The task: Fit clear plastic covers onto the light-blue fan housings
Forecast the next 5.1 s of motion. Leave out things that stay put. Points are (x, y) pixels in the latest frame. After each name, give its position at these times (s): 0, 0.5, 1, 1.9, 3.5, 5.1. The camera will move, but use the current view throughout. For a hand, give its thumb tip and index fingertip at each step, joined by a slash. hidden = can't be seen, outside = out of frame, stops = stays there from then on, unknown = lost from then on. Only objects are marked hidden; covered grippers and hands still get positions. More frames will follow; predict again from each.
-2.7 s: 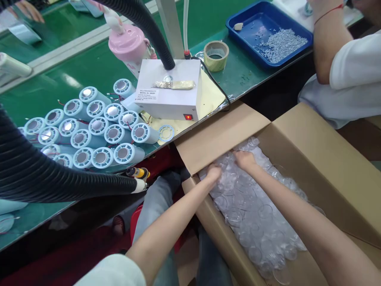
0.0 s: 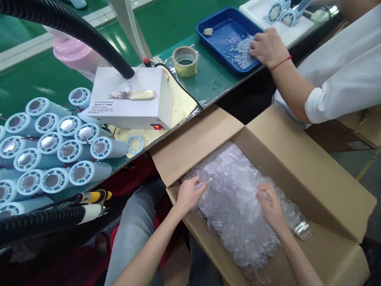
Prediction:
thin translucent plastic wrapping film: (233, 197) (234, 233) (216, 223) (212, 208) (236, 251) (220, 238)
left hand: (206, 182)/(199, 188) (250, 217)/(239, 195) (225, 209)/(222, 205) (215, 199)/(215, 200) (231, 233)/(224, 227) unknown
right hand: (255, 191)/(252, 196) (228, 203)/(226, 200) (260, 174)/(262, 174) (240, 251)/(233, 249) (278, 250)/(272, 251) (247, 231)/(245, 229)

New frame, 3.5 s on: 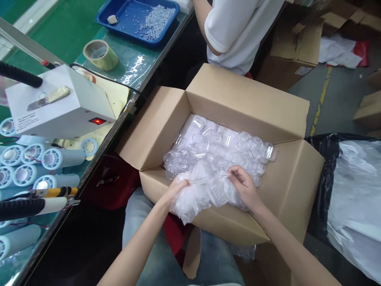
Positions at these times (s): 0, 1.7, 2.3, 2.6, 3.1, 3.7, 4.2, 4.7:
thin translucent plastic wrapping film: (201, 191) (203, 194) (198, 192) (215, 181) (209, 186) (201, 192) (220, 170) (192, 178)
right hand: (229, 174)/(228, 178) (222, 179)/(222, 179) (225, 171)/(225, 171) (225, 157)/(224, 166) (226, 163)/(227, 164) (232, 156)/(232, 155) (228, 153)/(226, 155) (233, 152)/(234, 150)

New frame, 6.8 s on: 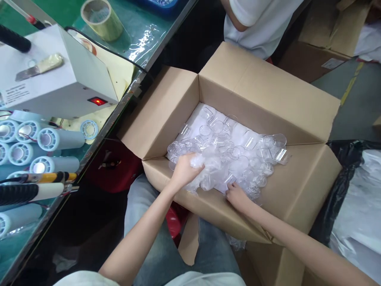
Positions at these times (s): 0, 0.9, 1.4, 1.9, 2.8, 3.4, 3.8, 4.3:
thin translucent plastic wrapping film: (204, 171) hidden hidden (217, 195) (231, 207) (209, 205) (230, 217) (217, 205)
right hand: (222, 197)/(226, 199) (231, 187)/(232, 186) (249, 174)/(242, 176) (246, 171)/(245, 176) (249, 184)/(228, 177) (240, 174)/(241, 175) (263, 179)/(262, 183) (244, 170)/(244, 171)

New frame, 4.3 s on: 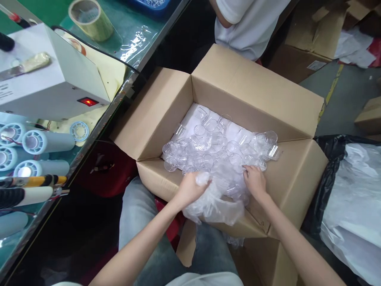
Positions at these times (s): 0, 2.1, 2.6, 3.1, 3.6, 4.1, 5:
thin translucent plastic wrapping film: (213, 202) (229, 200) (212, 195) (226, 200) (212, 203) (227, 192) (227, 204)
left hand: (213, 181)/(209, 184) (227, 180)/(229, 173) unknown
right hand: (238, 167)/(239, 168) (256, 154)/(253, 159) (239, 164)/(238, 165) (231, 161)/(224, 162) (244, 132)/(244, 135) (232, 165)/(230, 168) (239, 171)/(237, 172)

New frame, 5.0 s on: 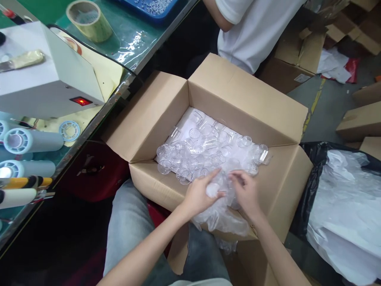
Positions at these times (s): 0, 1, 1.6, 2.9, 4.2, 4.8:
thin translucent plastic wrapping film: (220, 208) (216, 212) (213, 210) (209, 207) (195, 205) (215, 204)
left hand: (225, 193)/(222, 173) (214, 204)/(219, 185) (211, 191)/(211, 191) (213, 191)/(223, 177) (197, 180)/(195, 179) (222, 199)/(230, 197)
right hand: (232, 175)/(231, 176) (237, 179)/(235, 183) (221, 188)/(218, 196) (234, 174)/(239, 178) (252, 164)/(247, 169) (229, 185)/(226, 186)

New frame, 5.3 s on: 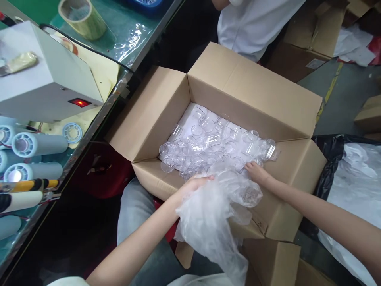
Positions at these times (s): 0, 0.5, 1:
right hand: (240, 174)/(240, 174) (249, 157)/(247, 162) (235, 176)/(237, 182)

